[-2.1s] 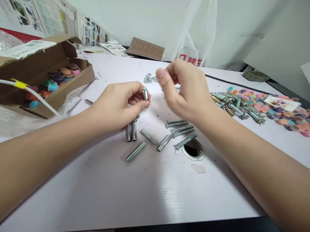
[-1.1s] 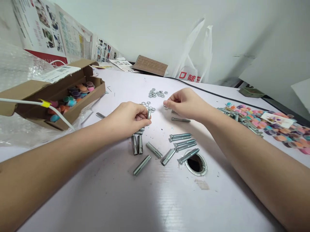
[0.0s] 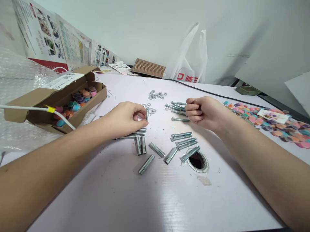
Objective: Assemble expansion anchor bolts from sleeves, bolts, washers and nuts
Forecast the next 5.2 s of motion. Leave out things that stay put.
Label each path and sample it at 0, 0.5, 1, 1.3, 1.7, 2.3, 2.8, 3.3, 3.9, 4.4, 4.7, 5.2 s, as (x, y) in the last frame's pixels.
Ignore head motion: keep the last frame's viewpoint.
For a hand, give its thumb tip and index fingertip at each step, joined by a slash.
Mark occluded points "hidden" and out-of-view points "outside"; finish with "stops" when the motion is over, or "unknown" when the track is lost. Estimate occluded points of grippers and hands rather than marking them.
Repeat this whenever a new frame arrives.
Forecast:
silver expansion sleeve: (156, 150) (154, 149) (150, 99) (148, 102) (147, 115) stops
flat metal washer: hidden hidden hidden hidden hidden hidden (152, 113) (147, 102) (145, 108) stops
small spring washer: hidden hidden hidden hidden hidden hidden hidden hidden hidden hidden (152, 112) (154, 97)
left hand: (149, 124)/(146, 122) (150, 122)/(145, 124) (149, 123)/(142, 126) (148, 122)/(142, 126) (148, 124)/(145, 124) (148, 122)/(146, 123) (142, 124)/(140, 125) stops
right hand: (191, 111)/(193, 105) (160, 152)/(163, 157) (143, 101)/(148, 106) (144, 105)/(147, 108) (148, 121)/(148, 120) (157, 110)/(150, 109) (152, 113)/(155, 113) (151, 102)/(149, 105) (151, 110)/(146, 111) (151, 113)/(154, 115) (153, 112)/(155, 116) (161, 105)/(153, 102)

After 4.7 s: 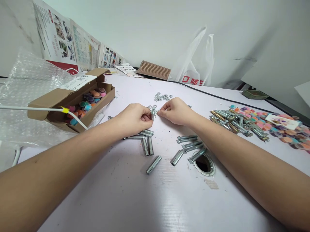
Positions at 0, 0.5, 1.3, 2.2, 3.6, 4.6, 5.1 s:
small spring washer: (158, 113) (161, 99) (151, 109) (152, 111) (154, 109) hidden hidden
small hex nut: hidden hidden hidden hidden (158, 96) (151, 109) (152, 110)
right hand: (159, 113)/(161, 117) (168, 107)/(160, 104) (157, 111)/(144, 109) (158, 111)/(147, 111) (158, 101)/(161, 101) (157, 112)/(148, 111) unknown

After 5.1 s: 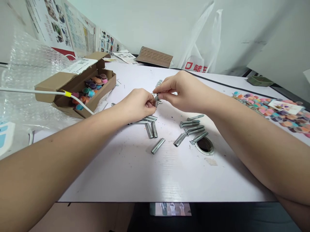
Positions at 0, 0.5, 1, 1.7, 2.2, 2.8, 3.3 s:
silver anchor bolt: (156, 101) (156, 102) (156, 101) (156, 97) (158, 93) (159, 87) (163, 92)
silver expansion sleeve: (156, 101) (156, 102) (156, 101) (156, 97) (158, 93) (159, 87) (163, 92)
flat metal washer: hidden hidden hidden (161, 96) (163, 92) (165, 86) (169, 92)
small spring washer: hidden hidden hidden hidden hidden (166, 86) (170, 92)
small hex nut: (155, 95) (156, 95) (156, 96) (162, 96) (166, 92) (167, 85) (172, 91)
left hand: (152, 111)/(149, 112) (153, 110)/(151, 111) (152, 110)/(149, 112) (151, 100)/(150, 99) (151, 93)/(154, 93) (152, 92)/(154, 90) (154, 93)/(157, 91)

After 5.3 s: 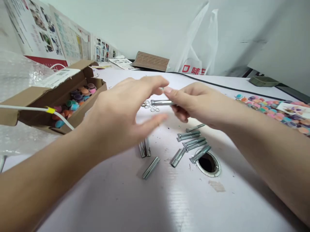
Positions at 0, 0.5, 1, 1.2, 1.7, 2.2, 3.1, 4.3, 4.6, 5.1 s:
silver anchor bolt: (196, 145) (196, 145) (196, 145) (196, 145) (196, 146) (183, 134) (157, 108) (158, 113) (157, 111) (157, 110)
silver expansion sleeve: (178, 157) (178, 157) (178, 157) (178, 157) (178, 157) (178, 157) (176, 142) (161, 105) (158, 108) (157, 108)

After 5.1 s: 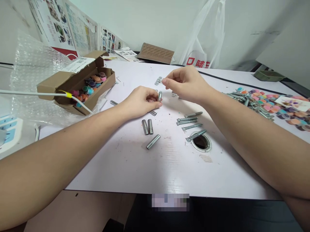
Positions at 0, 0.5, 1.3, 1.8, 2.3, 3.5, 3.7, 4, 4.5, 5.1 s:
flat metal washer: hidden hidden hidden (163, 98) (163, 98) hidden hidden (161, 102) (161, 101) (159, 90)
right hand: (164, 87)/(165, 92) (162, 97)/(163, 98) (161, 96)/(161, 99) (159, 89)/(168, 94) (163, 87)/(168, 92) (163, 103)/(162, 103) (163, 101)/(163, 102) (164, 102)/(165, 104) (163, 103)/(164, 104) (160, 91)/(163, 94)

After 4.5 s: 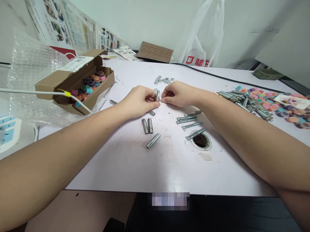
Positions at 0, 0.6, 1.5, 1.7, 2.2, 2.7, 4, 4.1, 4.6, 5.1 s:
flat metal washer: (161, 101) (159, 89) (158, 94) (158, 94) (157, 95) (155, 91) hidden hidden hidden (159, 86)
small hex nut: hidden hidden hidden hidden (167, 80) (166, 84) (161, 88) (161, 88) (163, 81) (163, 85)
left hand: (161, 106)/(157, 106) (161, 105)/(157, 106) (161, 106)/(158, 106) (161, 106)/(158, 106) (157, 108)/(155, 107) (157, 104)/(154, 105) (155, 100)/(151, 102) (155, 100)/(151, 102) (154, 99)/(150, 100) (153, 99)/(147, 102)
right hand: (162, 102)/(164, 103) (159, 90)/(163, 93) (175, 85)/(174, 87) (173, 93)/(172, 92) (168, 84)/(169, 83) (168, 86)/(170, 86) (160, 90)/(166, 96) (160, 89)/(168, 97) (156, 86)/(168, 92) (161, 74)/(174, 100)

